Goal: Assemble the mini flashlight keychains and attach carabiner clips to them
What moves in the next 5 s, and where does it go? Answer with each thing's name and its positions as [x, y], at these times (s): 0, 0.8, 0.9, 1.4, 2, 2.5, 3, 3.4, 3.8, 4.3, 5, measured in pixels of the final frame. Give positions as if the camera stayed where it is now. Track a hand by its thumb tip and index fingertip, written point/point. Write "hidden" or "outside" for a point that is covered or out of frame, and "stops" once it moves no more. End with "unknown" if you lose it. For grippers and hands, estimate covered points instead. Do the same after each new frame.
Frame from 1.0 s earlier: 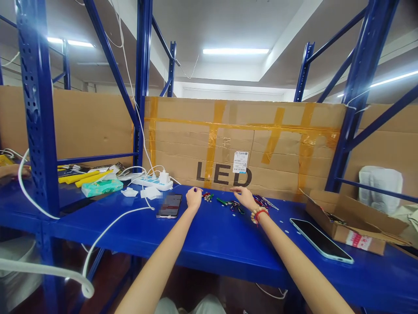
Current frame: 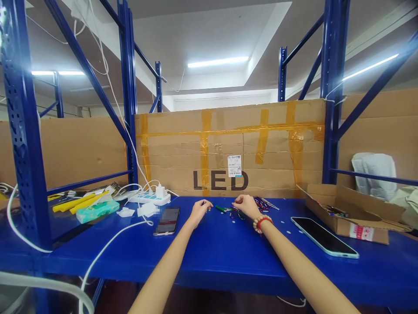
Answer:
left hand: [211, 201]/[213, 206] [218, 206]/[220, 212] [219, 207]/[219, 213] [219, 208]/[216, 214] [220, 210]/[217, 216] [220, 208]/[221, 206] [218, 205]/[220, 208] [219, 209]/[221, 209] [217, 204]/[219, 205] [202, 198]/[200, 200] [207, 207]/[204, 205]
right hand: [232, 204]/[233, 204] [221, 194]/[219, 196] [220, 195]/[218, 199] [220, 197]/[220, 203] [219, 202]/[218, 200] [215, 204]/[214, 204] [219, 203]/[219, 203] [218, 204]/[224, 212] [219, 196]/[219, 206] [230, 206]/[230, 208] [227, 208]/[229, 207]

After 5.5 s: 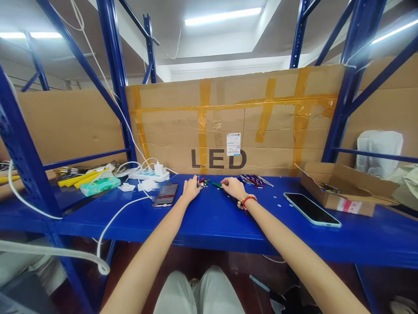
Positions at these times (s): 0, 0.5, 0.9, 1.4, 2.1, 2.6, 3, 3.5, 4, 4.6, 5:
purple mini flashlight: [198, 180] [201, 181] [204, 181] [200, 180] [199, 180] [198, 179] [200, 181] [203, 183] stops
left hand: [203, 186]/[200, 183] [204, 188]/[202, 183] [209, 187]/[208, 185] [210, 182]/[209, 180] [209, 181]/[209, 180] [208, 178]/[208, 180] [209, 181]/[209, 184] [208, 185]/[206, 185] [210, 189]/[207, 186] stops
right hand: [224, 185]/[221, 184] [221, 188]/[218, 188] [220, 188]/[217, 187] [210, 183]/[213, 191] [215, 188]/[211, 184] [211, 187]/[211, 185] [211, 188]/[212, 188] [214, 187]/[208, 187] [211, 192]/[208, 189] [211, 190]/[213, 198] [211, 192]/[215, 201]

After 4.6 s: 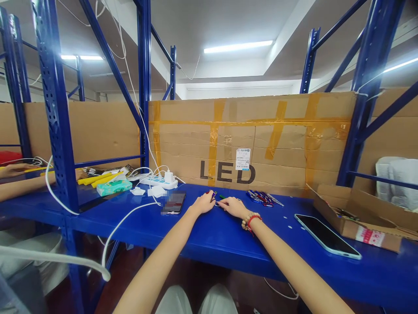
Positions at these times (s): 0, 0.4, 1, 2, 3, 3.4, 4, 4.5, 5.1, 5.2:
left hand: [217, 200]/[215, 197] [218, 200]/[215, 197] [217, 204]/[215, 200] [218, 201]/[215, 198] [212, 193]/[212, 193] [213, 194]/[212, 194] [215, 195]/[214, 195] [214, 195]/[213, 194] stops
right hand: [219, 202]/[220, 210] [218, 204]/[222, 213] [218, 206]/[216, 205] [215, 205]/[218, 205] [216, 195]/[213, 193] [214, 202]/[215, 204] [217, 200]/[221, 208] [214, 202]/[216, 206] [214, 200]/[216, 204] [214, 199]/[215, 201]

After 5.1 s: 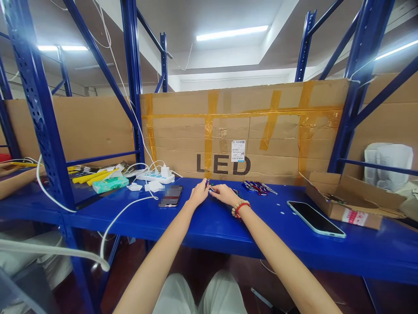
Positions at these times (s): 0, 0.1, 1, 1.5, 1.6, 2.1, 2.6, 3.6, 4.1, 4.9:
purple mini flashlight: [208, 183] [207, 183] [205, 182] [207, 182] [208, 182] [205, 183] [207, 189] [206, 190] stops
left hand: [209, 185]/[209, 186] [209, 185]/[208, 186] [209, 183]/[209, 185] [209, 184]/[209, 185] [209, 184]/[209, 186] [208, 182]/[208, 186] [210, 189]/[206, 190] [209, 192]/[205, 190] [209, 194]/[206, 193] [204, 192]/[200, 192]
right hand: [210, 192]/[212, 196] [210, 190]/[211, 193] [211, 193]/[214, 199] [208, 191]/[209, 189] [208, 192]/[209, 190] [213, 189]/[215, 186] [212, 187]/[214, 193] [211, 189]/[213, 196] [211, 191]/[215, 198] [206, 194]/[211, 202]

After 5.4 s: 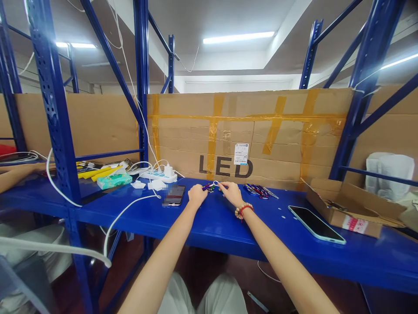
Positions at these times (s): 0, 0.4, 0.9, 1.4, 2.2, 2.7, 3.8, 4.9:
purple mini flashlight: [207, 188] [210, 187] [237, 181] [237, 183] [237, 187] [218, 187] [207, 183] hidden
silver carabiner clip: [216, 183] [220, 180] [245, 177] [243, 179] [239, 182] [222, 177] [214, 187] hidden
left hand: [207, 191]/[203, 191] [207, 190]/[203, 190] [206, 189]/[203, 188] [207, 190]/[204, 189] [211, 188]/[209, 188] [217, 180]/[219, 186] [210, 179]/[211, 181] [210, 182]/[209, 182]
right hand: [218, 183]/[217, 189] [222, 179]/[220, 184] [245, 175]/[244, 175] unknown

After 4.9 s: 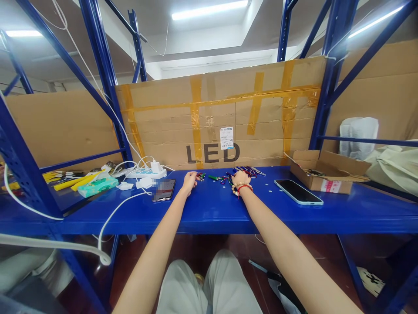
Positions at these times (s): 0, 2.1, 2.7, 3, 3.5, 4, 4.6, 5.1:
green mini flashlight: [213, 178] [212, 178] [207, 168] [203, 174] [186, 174] [189, 174] [195, 177] [197, 178]
left hand: [198, 171]/[198, 172] [195, 171]/[194, 171] [199, 170]/[200, 172] [202, 171]/[202, 173] [189, 169]/[189, 170] [193, 170]/[194, 171] [201, 173]/[201, 173] [203, 175]/[203, 175]

